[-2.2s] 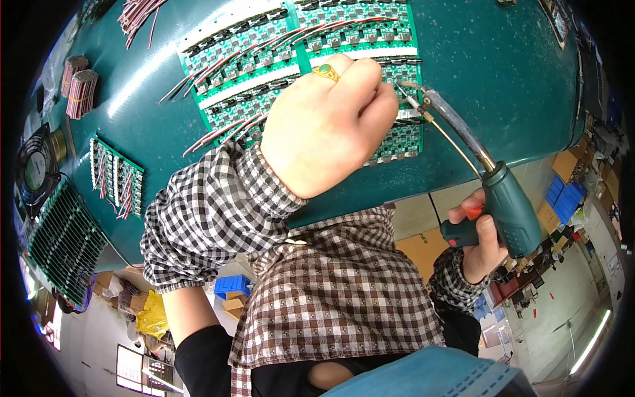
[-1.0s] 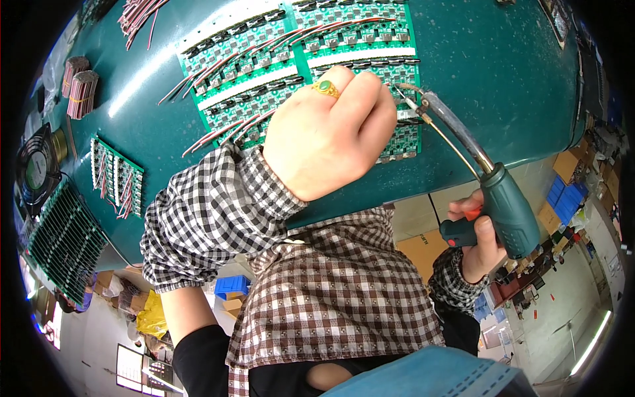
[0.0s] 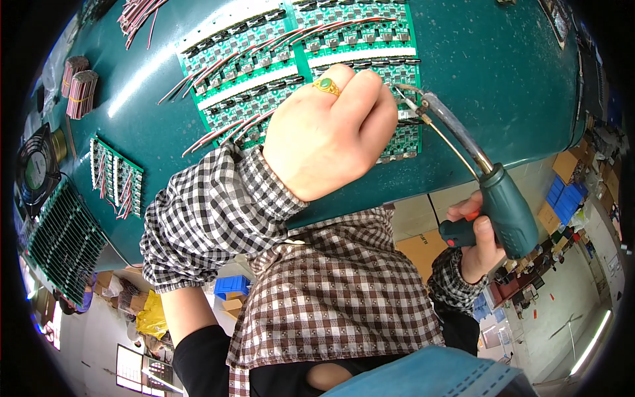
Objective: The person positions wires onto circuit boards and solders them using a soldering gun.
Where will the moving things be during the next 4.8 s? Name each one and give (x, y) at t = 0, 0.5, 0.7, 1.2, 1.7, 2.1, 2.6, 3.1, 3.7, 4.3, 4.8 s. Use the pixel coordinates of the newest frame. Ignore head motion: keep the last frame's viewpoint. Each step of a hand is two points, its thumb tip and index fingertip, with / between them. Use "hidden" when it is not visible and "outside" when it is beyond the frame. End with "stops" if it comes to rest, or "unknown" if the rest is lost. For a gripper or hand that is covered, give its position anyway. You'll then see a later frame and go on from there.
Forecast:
green soldering gun: (499, 192) (509, 187) (520, 166) (531, 136) (531, 137) (531, 136) (532, 137) (534, 137) (527, 135) (530, 132) (529, 129)
green circuit board panel with wires: (361, 65) (361, 65) (361, 65) (361, 65) (361, 65) (361, 65) (361, 65) (363, 69) (363, 74) (372, 70) (402, 88)
green circuit board panel with wires: (248, 90) (248, 90) (248, 90) (248, 90) (248, 90) (248, 90) (248, 90) (277, 101) (273, 109) stops
short red, white and black wire: hidden hidden hidden (368, 96) (365, 96) (366, 97) (366, 97) (366, 97) (366, 97) (366, 84) (398, 108)
left hand: (356, 118)/(382, 93) (352, 117)/(381, 91) (350, 116)/(378, 91) (346, 119)/(385, 99) (344, 121)/(387, 96) (331, 114)/(377, 90) (370, 31)/outside (363, 22)/outside (283, 21)/outside (387, 27)/outside (403, 8)/outside
right hand: (481, 219)/(477, 190) (496, 214)/(486, 185) (520, 189)/(498, 163) (536, 157)/(507, 134) (536, 158)/(506, 132) (536, 157)/(508, 132) (537, 157)/(510, 133) (538, 159)/(512, 133) (529, 153)/(505, 131) (533, 149)/(509, 129) (530, 144)/(508, 124)

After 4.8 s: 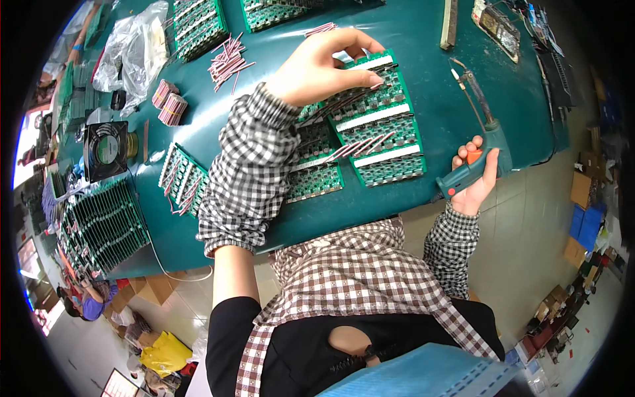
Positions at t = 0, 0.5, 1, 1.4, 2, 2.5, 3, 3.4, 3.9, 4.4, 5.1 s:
green soldering gun: (493, 140) (495, 140) (496, 141) (497, 141) (469, 130) (469, 139) (464, 141) (457, 148) (462, 146) (454, 141) (461, 133)
green circuit board panel with wires: (373, 121) (401, 105) (388, 80) (381, 122) (378, 107) (379, 117) (379, 117) (368, 115) (365, 115) (362, 117) (347, 128)
green circuit board panel with wires: (311, 144) (311, 144) (311, 144) (311, 144) (311, 144) (311, 144) (311, 144) (311, 144) (311, 144) (303, 143) (285, 145)
short red, white and black wire: (382, 141) (414, 140) (418, 132) hidden hidden hidden hidden hidden hidden hidden hidden
left hand: (371, 80)/(377, 49) (339, 36)/outside (335, 22)/outside (395, 81)/(393, 56) (356, 84)/(359, 65) (359, 91)/(356, 77) (327, 61)/(334, 53) (326, 69)/(331, 60) (320, 74)/(316, 63) (341, 140)/(319, 74) (321, 121)/(300, 66)
right hand: (497, 151)/(477, 143) (490, 154)/(473, 139) (498, 154)/(480, 140) (503, 151)/(483, 141) (471, 146)/(452, 139) (475, 159)/(457, 148) (467, 154)/(447, 143) (461, 163)/(440, 152) (465, 160)/(444, 152) (457, 153)/(435, 144) (465, 146)/(443, 136)

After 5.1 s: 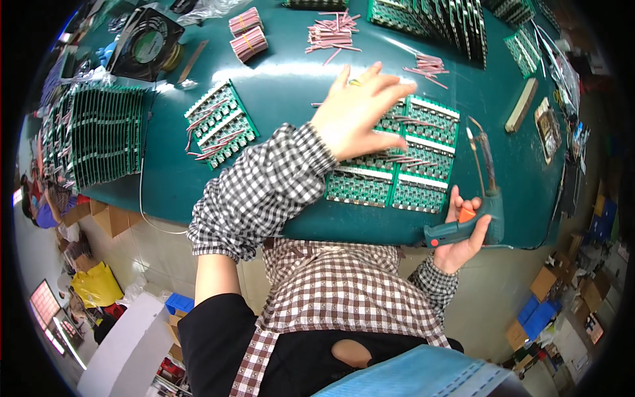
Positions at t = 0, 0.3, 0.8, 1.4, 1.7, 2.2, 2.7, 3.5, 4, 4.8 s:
green soldering gun: (491, 206) (492, 204) (494, 193) (524, 213) (559, 243) (509, 223) (499, 218) (503, 223) (502, 220) (506, 243)
short red, white and black wire: hidden hidden hidden (389, 71) (437, 116) (458, 148) (452, 153) (448, 146) (433, 182) hidden
left hand: (395, 142)/(405, 86) (353, 63)/(353, 57) (359, 53)/(352, 46) (396, 64)/(393, 59) (437, 107)/(443, 103) (462, 142)/(462, 142) (459, 137)/(460, 139) (441, 152)/(443, 145) (425, 186)/(426, 178) (412, 179)/(428, 169)
right hand: (490, 218)/(475, 202) (489, 214)/(480, 200) (493, 204)/(479, 194) (521, 223)/(512, 211) (553, 259)/(543, 234) (507, 241)/(488, 220) (498, 236)/(477, 217) (503, 241)/(483, 223) (500, 239)/(483, 216) (502, 257)/(490, 238)

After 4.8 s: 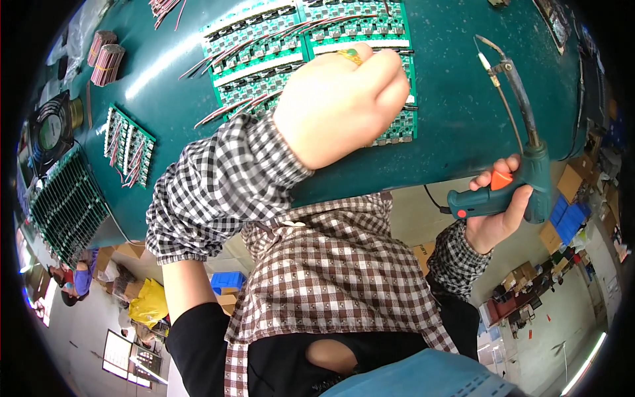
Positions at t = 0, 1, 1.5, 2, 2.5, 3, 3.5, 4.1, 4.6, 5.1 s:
green soldering gun: (534, 170) (525, 173) (524, 174) (518, 171) (516, 170) (516, 171) (513, 171) stops
right hand: (531, 191)/(511, 160) (519, 197)/(503, 171) (518, 200)/(501, 172) (509, 196)/(496, 172) (507, 194)/(497, 169) (507, 195)/(498, 168) (502, 196)/(495, 168) stops

